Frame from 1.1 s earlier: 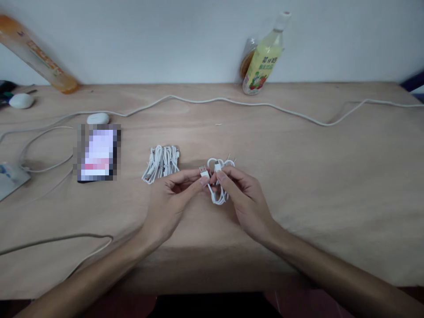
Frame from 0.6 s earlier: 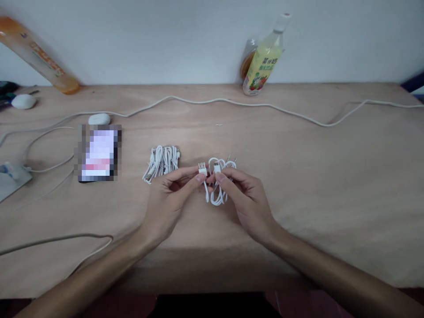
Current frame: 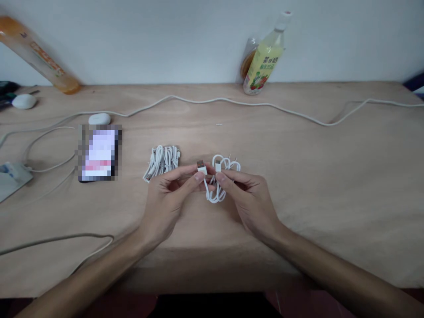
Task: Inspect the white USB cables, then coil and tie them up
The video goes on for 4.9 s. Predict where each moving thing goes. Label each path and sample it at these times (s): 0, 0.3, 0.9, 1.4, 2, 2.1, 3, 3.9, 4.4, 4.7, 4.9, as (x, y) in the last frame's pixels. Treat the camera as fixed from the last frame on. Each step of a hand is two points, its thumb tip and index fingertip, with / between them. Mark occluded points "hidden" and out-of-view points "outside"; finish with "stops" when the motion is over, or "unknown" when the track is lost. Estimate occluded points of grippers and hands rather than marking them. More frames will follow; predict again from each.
right hand: (212, 175)/(209, 169) (211, 176)/(213, 170) (211, 176)/(215, 180) (210, 176)/(212, 182) (212, 175)/(217, 184) (212, 176)/(217, 184) (213, 178)/(219, 185) (212, 178)/(218, 185) (212, 179)/(220, 186) stops

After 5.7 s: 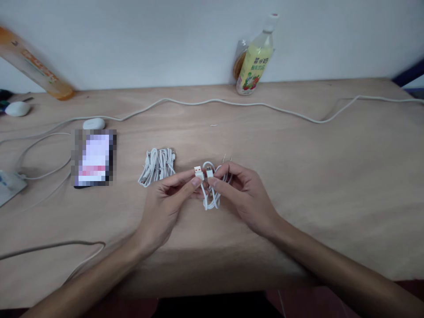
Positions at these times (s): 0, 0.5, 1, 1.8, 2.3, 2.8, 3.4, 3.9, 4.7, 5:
white USB cable: (211, 186) (212, 186) (211, 187) (209, 183) (204, 179) (204, 179) (206, 175) (203, 179) (200, 180) (197, 181)
left hand: (206, 177)/(206, 167) (206, 178)/(206, 166) (206, 177)/(206, 169) (203, 175)/(204, 167) (194, 169)/(195, 167) (191, 170)/(192, 156) (184, 166)/(180, 167) (209, 177)/(208, 177) (195, 169)/(194, 174) (197, 167)/(190, 174)
right hand: (205, 179)/(214, 187) (205, 179)/(214, 186) (206, 179)/(215, 187) (208, 176)/(215, 182) (214, 169)/(214, 174) (221, 167)/(219, 172) (237, 148)/(237, 158) (224, 159)/(227, 160) (212, 174)/(214, 171) (207, 174)/(211, 178)

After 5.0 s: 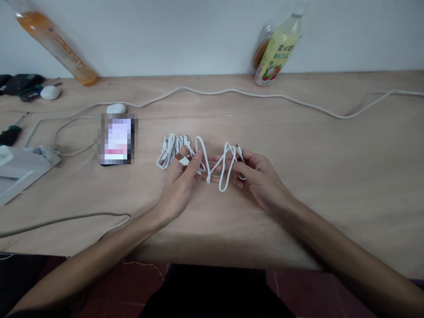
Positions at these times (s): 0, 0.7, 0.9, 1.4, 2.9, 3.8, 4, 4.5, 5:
white USB cable: (211, 164) (210, 158) (213, 158) (215, 161) (209, 160) (206, 157) (206, 158) (211, 158) (210, 153)
left hand: (214, 150)/(205, 157) (199, 143)/(193, 150) (202, 144)/(195, 152) (207, 146)/(201, 154) (201, 145)/(198, 152) (193, 142)/(192, 150) (198, 144)/(196, 152) (198, 144)/(201, 150) (197, 146)/(198, 150)
right hand: (221, 159)/(224, 165) (230, 161)/(223, 162) (237, 154)/(228, 156) (237, 150)/(224, 155) (225, 165)/(217, 153) (215, 175)/(227, 156) (213, 174)/(219, 169) (227, 156)/(232, 168) (239, 143)/(236, 148)

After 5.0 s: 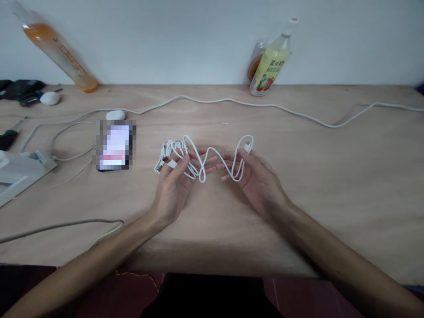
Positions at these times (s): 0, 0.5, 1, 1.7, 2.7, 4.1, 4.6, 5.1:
white USB cable: (207, 160) (203, 159) (203, 161) (208, 166) (214, 167) (223, 180) (222, 183) (227, 179)
left hand: (194, 153)/(196, 157) (184, 150)/(191, 155) (191, 153)/(192, 157) (200, 157)/(201, 163) (216, 162)/(216, 164) (220, 172)/(222, 152) (246, 209)/(241, 178) (238, 192)/(234, 202)
right hand: (235, 150)/(232, 155) (241, 148)/(229, 153) (225, 157)/(218, 156) (215, 168)/(213, 166) (222, 160)/(215, 160) (211, 171)/(225, 188) (205, 188)/(215, 195) (210, 176)/(229, 189)

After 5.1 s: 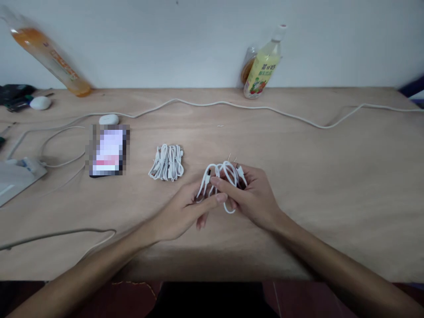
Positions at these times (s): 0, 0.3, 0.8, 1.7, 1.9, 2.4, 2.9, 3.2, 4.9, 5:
white USB cable: (222, 183) (224, 178) (221, 184) (222, 187) (223, 188) (222, 186) (214, 179) (211, 174) (188, 163) (175, 154)
left hand: (233, 196)/(230, 205) (217, 180)/(215, 183) (223, 187)/(205, 212) (234, 206)/(232, 199) (228, 202)/(223, 208) (209, 184)/(212, 209) (198, 169)/(216, 165) (193, 166)/(212, 153) (167, 149)/(186, 153) (153, 141)/(172, 150)
right hand: (205, 181)/(224, 192) (207, 174)/(223, 185) (206, 177)/(220, 190) (206, 181)/(223, 193) (205, 184)/(228, 198) (207, 180)/(219, 195) (220, 163)/(213, 158) (219, 163)/(215, 157) (190, 145)/(200, 171) (173, 131)/(190, 162)

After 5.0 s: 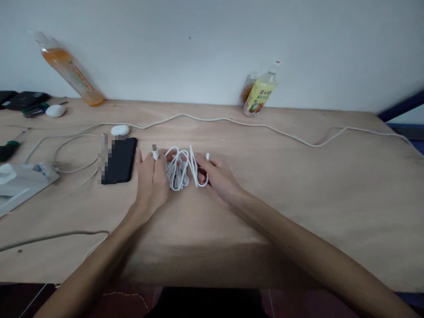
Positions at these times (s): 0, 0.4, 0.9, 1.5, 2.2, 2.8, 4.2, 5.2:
white USB cable: (184, 166) (157, 156) (168, 153) (217, 177) (217, 182) (221, 184) (217, 190) (217, 182)
left hand: (166, 154)/(181, 162) (140, 148)/(153, 161) (150, 148)/(165, 155) (200, 170)/(214, 155) (201, 175)/(210, 154) (220, 182)/(221, 166) (210, 186)/(221, 159) (202, 175)/(217, 160)
right hand: (186, 148)/(197, 174) (158, 140)/(161, 154) (169, 128)/(180, 154) (238, 159)/(225, 164) (223, 175)/(222, 174) (222, 176)/(224, 181) (219, 181)/(220, 193) (229, 170)/(228, 185)

